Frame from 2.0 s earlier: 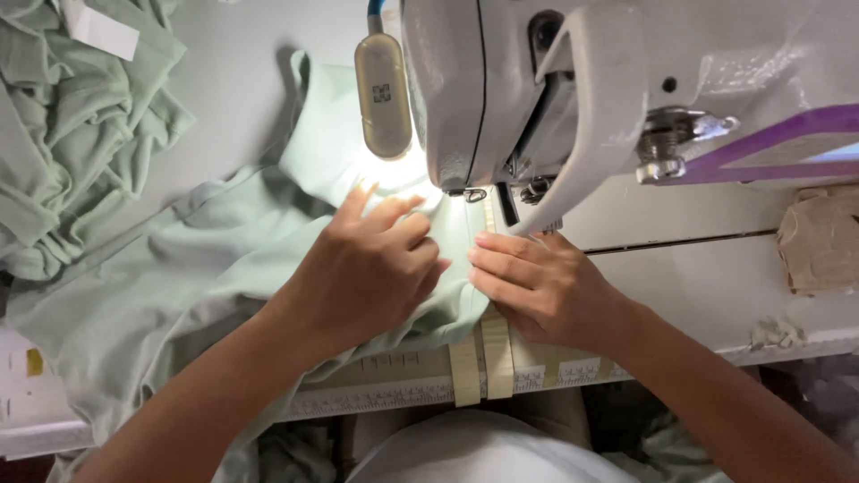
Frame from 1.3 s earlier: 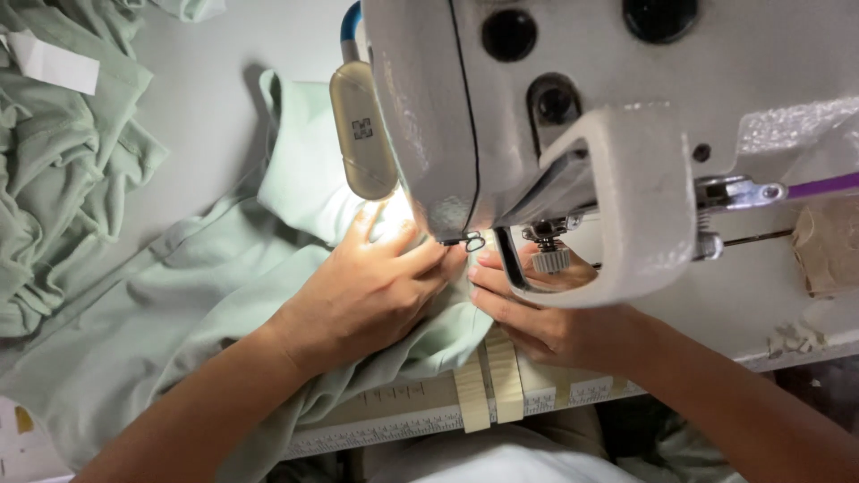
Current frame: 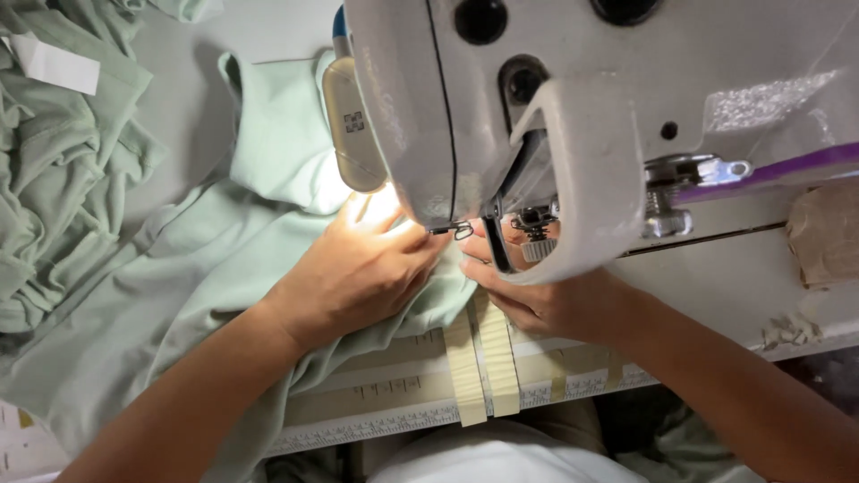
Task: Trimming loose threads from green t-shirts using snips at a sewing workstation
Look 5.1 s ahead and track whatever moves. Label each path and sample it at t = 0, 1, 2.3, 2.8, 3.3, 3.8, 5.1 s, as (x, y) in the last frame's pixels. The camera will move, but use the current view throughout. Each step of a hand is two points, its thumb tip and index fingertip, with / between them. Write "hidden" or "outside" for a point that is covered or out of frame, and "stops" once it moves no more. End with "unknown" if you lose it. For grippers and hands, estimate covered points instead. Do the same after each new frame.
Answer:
light green t-shirt: (221, 275) (206, 256) (311, 279) (331, 244) (315, 250) (309, 246) outside
left hand: (444, 250)/(452, 228) (427, 241)/(410, 252) (369, 133)/(362, 109) (399, 137)/(388, 63) (421, 103)/(407, 11) (405, 123)/(385, 22) unknown
right hand: (489, 281)/(462, 260) (478, 265)/(461, 241) (530, 302)/(519, 271) (765, 261)/outside (722, 259)/outside (586, 354)/(643, 283) outside/(324, 477)

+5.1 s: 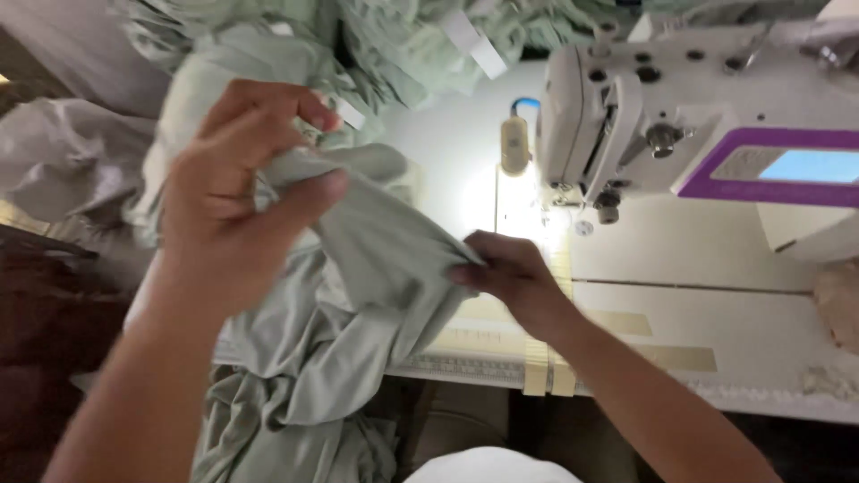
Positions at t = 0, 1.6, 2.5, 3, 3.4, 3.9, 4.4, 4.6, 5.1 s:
light green t-shirt: (356, 288) (609, 384) (561, 361) (568, 366) stops
black thread snips: hidden hidden hidden hidden hidden (547, 299) (550, 294) (545, 294) (653, 359)
left hand: (345, 174)/(318, 174) (490, 251)/(501, 198) (470, 256)/(479, 243) (489, 237)/(485, 238) (485, 232)/(482, 234) (481, 228)/(484, 234) (483, 227)/(486, 236) (483, 225)/(485, 234) (532, 270)/(523, 280)
right hand: (457, 272)/(478, 276) (783, 290)/(829, 227) (677, 314)/(684, 281) unknown

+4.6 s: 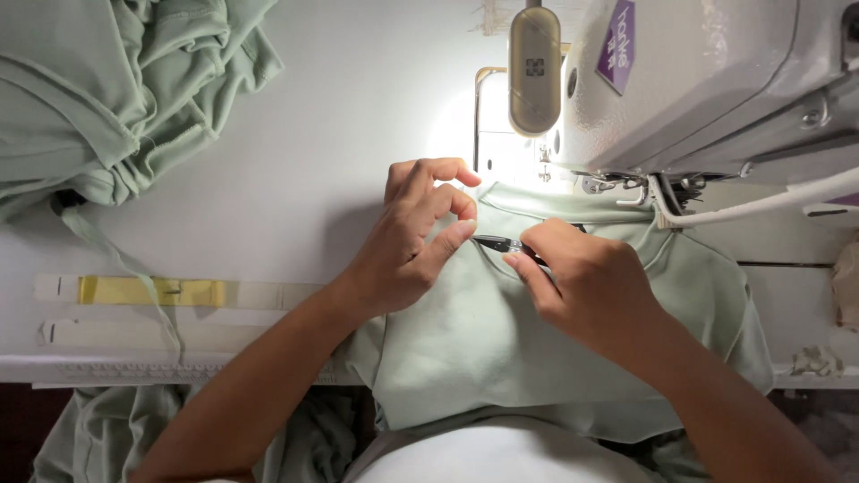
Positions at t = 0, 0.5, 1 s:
black thread snips: (518, 248) (647, 325) (605, 323)
left hand: (464, 222)/(466, 232) (538, 295)/(525, 312) (531, 255)/(530, 264)
right hand: (516, 257)/(541, 265) (630, 335)/(642, 312) (596, 330)/(608, 314)

